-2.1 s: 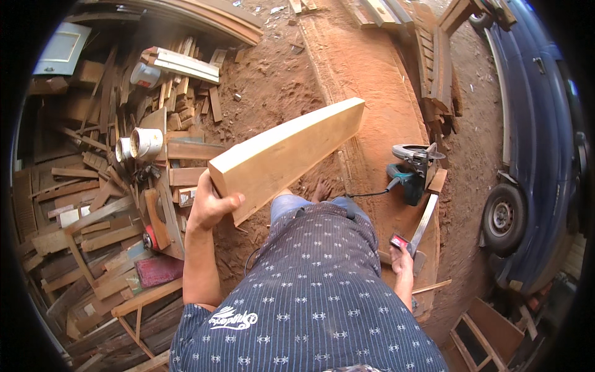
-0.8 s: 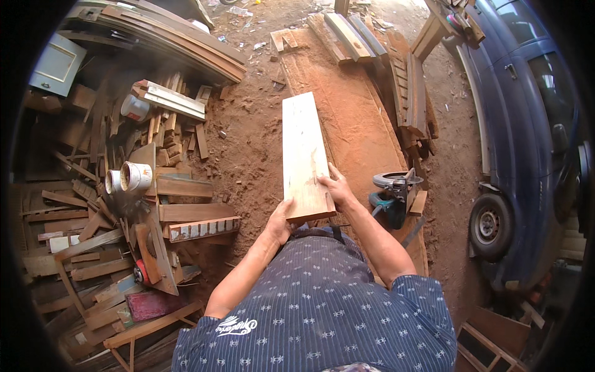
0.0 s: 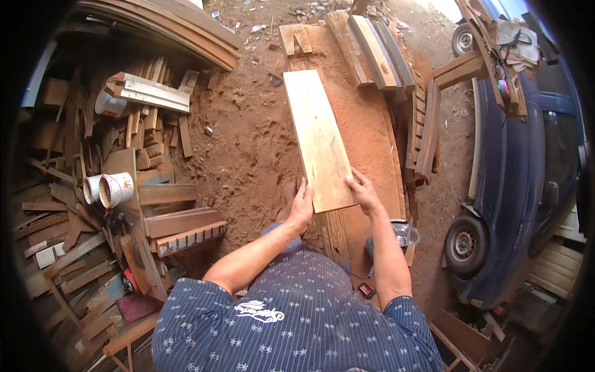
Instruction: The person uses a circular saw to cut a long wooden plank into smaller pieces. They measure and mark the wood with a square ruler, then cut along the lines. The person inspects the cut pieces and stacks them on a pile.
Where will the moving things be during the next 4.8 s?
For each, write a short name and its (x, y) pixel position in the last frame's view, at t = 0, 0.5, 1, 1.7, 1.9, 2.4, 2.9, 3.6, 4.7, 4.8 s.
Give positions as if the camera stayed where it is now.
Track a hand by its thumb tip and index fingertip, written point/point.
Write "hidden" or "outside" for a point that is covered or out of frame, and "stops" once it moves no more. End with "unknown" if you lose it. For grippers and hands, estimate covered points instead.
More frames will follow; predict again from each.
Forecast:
light wooden plank: (319, 139) (330, 119) (364, 103) (362, 89) (363, 86) (365, 104) (375, 136) (379, 130) (362, 119) (361, 119)
metal try square with red label: (367, 289) (367, 289) (367, 289) (367, 289) (367, 289) (367, 289) (392, 277) (459, 284) (431, 181) (431, 180)
left hand: (312, 186)/(306, 180) (327, 154)/(335, 155) (385, 159)/(383, 135) (367, 121)/(365, 96) (380, 122)/(368, 82) (367, 133)/(360, 89) (371, 169)/(371, 127) (381, 154)/(377, 110) (375, 147)/(360, 100) (374, 147)/(360, 99)
right hand: (346, 178)/(347, 170) (357, 161)/(337, 160) (380, 141)/(358, 127) (366, 118)/(346, 104) (354, 118)/(336, 107) (432, 262)/(431, 264) (382, 274)/(388, 280) (469, 257)/(466, 254) (433, 186)/(430, 181) (433, 184)/(430, 179)

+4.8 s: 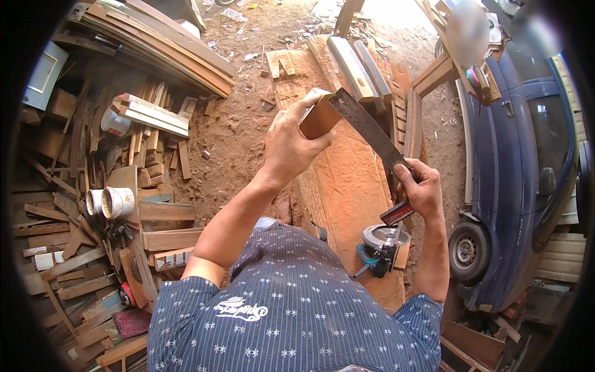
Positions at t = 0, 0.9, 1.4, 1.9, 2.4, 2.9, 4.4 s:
light wooden plank: (320, 113) (310, 141) (302, 138) (279, 158) (295, 134) (294, 133) (297, 128)
metal try square with red label: (381, 149) (372, 146) (387, 144) (357, 177) stops
teal circular saw: (380, 249) (380, 249) (380, 249) (380, 249) (380, 249) (382, 244) (310, 223)
left hand: (334, 135)/(318, 97) (332, 145)/(316, 94) (294, 103)/(288, 95) (277, 205)/(267, 186) (286, 169)/(286, 167) (284, 169)/(285, 172) (280, 211)/(280, 216)
right hand: (398, 166)/(398, 165) (393, 163)/(393, 162) (394, 153)/(391, 161) (337, 170)/(345, 172) (318, 155)/(323, 156) (348, 252)/(355, 246) (309, 246)/(313, 239)

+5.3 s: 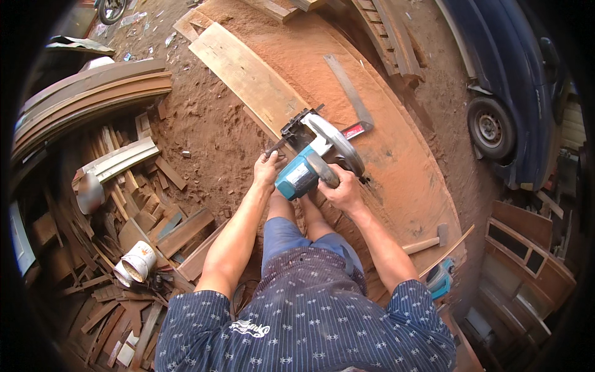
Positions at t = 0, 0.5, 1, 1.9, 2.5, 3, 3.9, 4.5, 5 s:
light wooden plank: (249, 79) (249, 79) (257, 80) (238, 65) (230, 54) (218, 42) (255, 84) (245, 74) (242, 72)
teal circular saw: (313, 156) (314, 147) (338, 134) (297, 92) (251, 65) (226, 48) (215, 21) (209, 12) (201, 14)
left hand: (275, 151)/(277, 152) (264, 144)/(267, 145) (268, 120)/(252, 99) (242, 94)/(230, 77) (239, 85)/(225, 68) (229, 71)/(216, 56) (202, 53)/(196, 42) (192, 46)/(188, 40) (189, 42)/(185, 36)
right hand: (321, 182)/(323, 170) (308, 175)/(313, 159) (286, 164)/(292, 150) (251, 129)/(260, 118) (245, 115)/(253, 101) (230, 96)/(238, 85) (195, 70)/(205, 60) (182, 58)/(192, 52) (178, 50)/(189, 45)

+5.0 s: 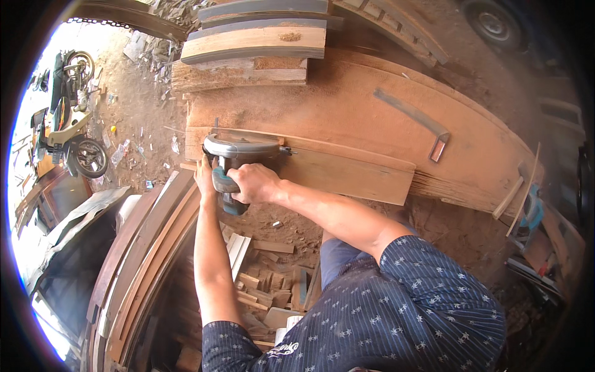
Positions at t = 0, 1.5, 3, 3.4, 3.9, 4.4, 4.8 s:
light wooden plank: (316, 169) (355, 186) (325, 157) (325, 153) (332, 173) stops
teal circular saw: (237, 165) (505, 144) (513, 150) (540, 189) (458, 211) (437, 193) (429, 191)
left hand: (216, 159)/(205, 155) (355, 203)/(359, 193) (338, 179)/(327, 178) (347, 172)/(337, 170) (405, 223)/(407, 220) (396, 202)/(388, 198) (388, 198)/(379, 194)
right hand: (235, 195)/(237, 180) (486, 159)/(485, 153) (498, 167)/(499, 158) (549, 192)/(545, 181) (478, 234)/(473, 222) (456, 220)/(451, 208) (450, 217)/(447, 206)

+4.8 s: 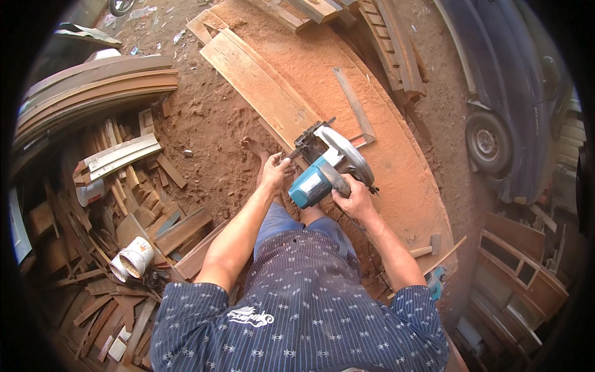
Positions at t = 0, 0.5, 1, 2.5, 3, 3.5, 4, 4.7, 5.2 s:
light wooden plank: (260, 88) (260, 88) (260, 88) (260, 88) (260, 83) (250, 115) (262, 89) (256, 85) (259, 112)
teal circular saw: (328, 167) (318, 151) (271, 102) (254, 42) (453, 199) (429, 201) stops
left hand: (288, 159)/(283, 154) (276, 147)/(272, 142) (241, 109)/(238, 107) (223, 100)/(233, 110) (287, 116)/(278, 126) (240, 133)/(254, 132) (220, 91)/(241, 88) (228, 101)/(245, 100) (236, 140)/(259, 137)
right hand: (335, 191)/(337, 180) (322, 177)/(326, 165) (274, 125)/(278, 113) (280, 82)/(290, 70) (438, 184)/(444, 170) (397, 205)/(398, 203) (400, 201)/(401, 199) (397, 201)/(397, 198) (332, 140)/(340, 125)

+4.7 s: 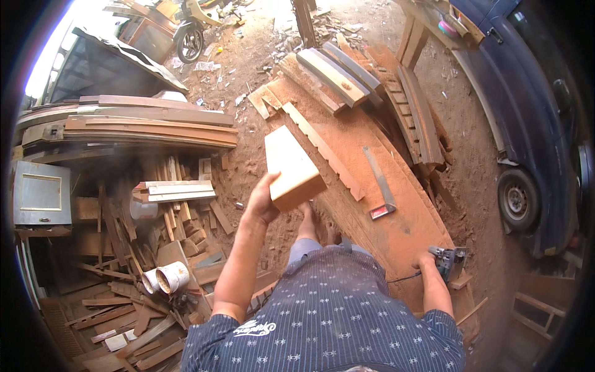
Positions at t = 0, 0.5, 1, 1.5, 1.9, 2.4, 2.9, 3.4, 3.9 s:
light wooden plank: (293, 167) (295, 185) (286, 189) (289, 214) (286, 234) (292, 248) (302, 259) (302, 254) (268, 275)
thin notched wood strip: (324, 150) (325, 150) (316, 138) (333, 179) (348, 224) (384, 276) outside hidden hidden
left hand: (277, 173)/(289, 173) (280, 200)/(296, 201) (274, 204)/(290, 204) (285, 241)/(285, 231) (278, 253)/(279, 241) (259, 258)/(270, 254) (276, 264)/(284, 260) (280, 261)/(288, 261) (262, 296)/(271, 293)
right hand: (417, 265)/(418, 263) (359, 210)/(367, 196) (341, 185)/(344, 171) (338, 208)/(331, 216) (342, 270)/(340, 270) (341, 347)/(341, 336) outside (401, 349)/(403, 347) (286, 280)/(281, 279)

